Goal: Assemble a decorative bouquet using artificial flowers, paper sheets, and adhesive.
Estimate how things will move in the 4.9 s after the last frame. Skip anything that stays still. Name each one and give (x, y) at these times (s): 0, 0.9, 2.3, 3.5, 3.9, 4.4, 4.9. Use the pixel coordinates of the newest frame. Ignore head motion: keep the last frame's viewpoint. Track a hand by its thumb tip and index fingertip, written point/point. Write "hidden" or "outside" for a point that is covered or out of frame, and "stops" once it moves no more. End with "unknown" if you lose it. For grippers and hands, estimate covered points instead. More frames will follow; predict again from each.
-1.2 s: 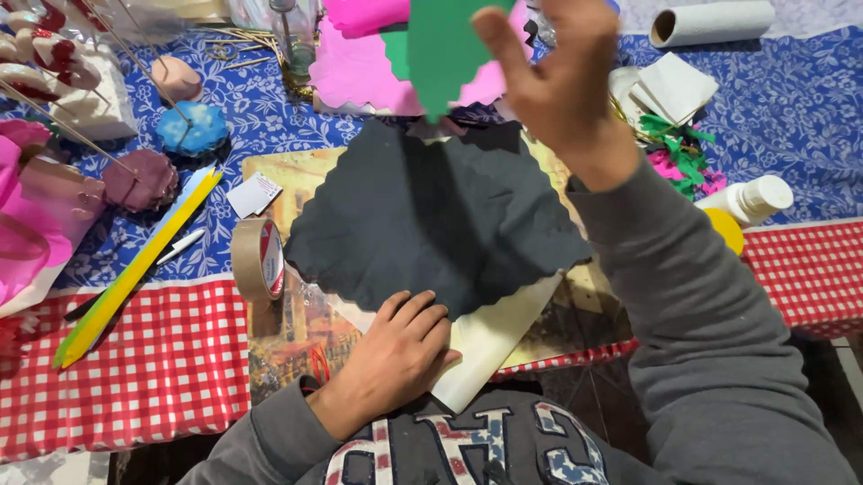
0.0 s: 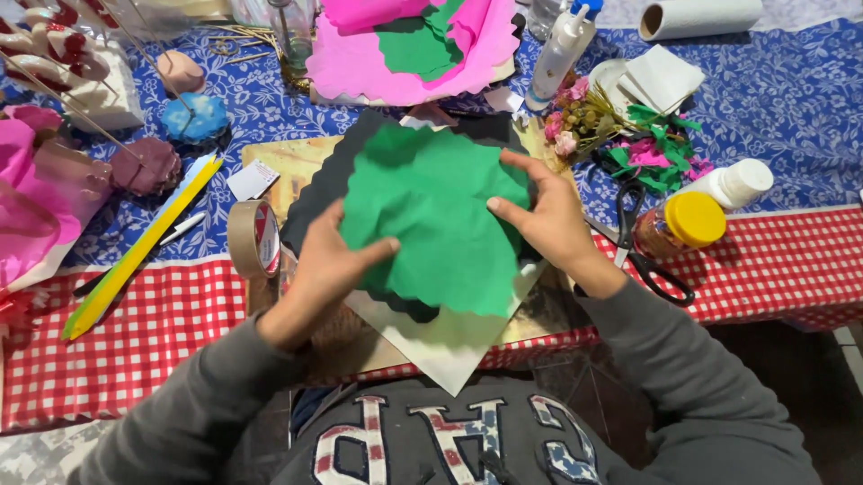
green scalloped paper sheet: (437, 218) (430, 202) (398, 212) (407, 214) stops
left hand: (396, 244)/(387, 208) (384, 207)/(377, 162) (438, 335)/(419, 274) (440, 353)/(420, 287) (426, 361)/(405, 292) (431, 364)/(407, 293) (434, 368)/(392, 289)
right hand: (491, 204)/(500, 156) (481, 218)/(491, 179) (447, 268)/(445, 213) (444, 313)/(436, 247) (442, 318)/(432, 253) (433, 331)/(421, 262) (437, 333)/(422, 271)

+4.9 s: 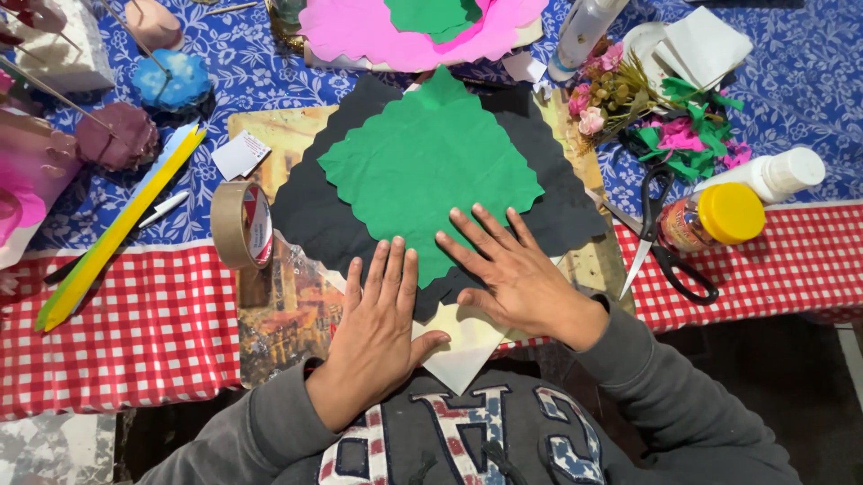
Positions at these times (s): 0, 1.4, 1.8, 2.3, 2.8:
left hand: (448, 337)/(407, 252) (468, 338)/(437, 249) (468, 339)/(436, 250) (364, 305)/(351, 264) (252, 305)/(232, 290)
right hand: (453, 302)/(440, 234) (455, 289)/(452, 214) (458, 280)/(457, 206) (728, 242)/(731, 234) (468, 309)/(458, 292)

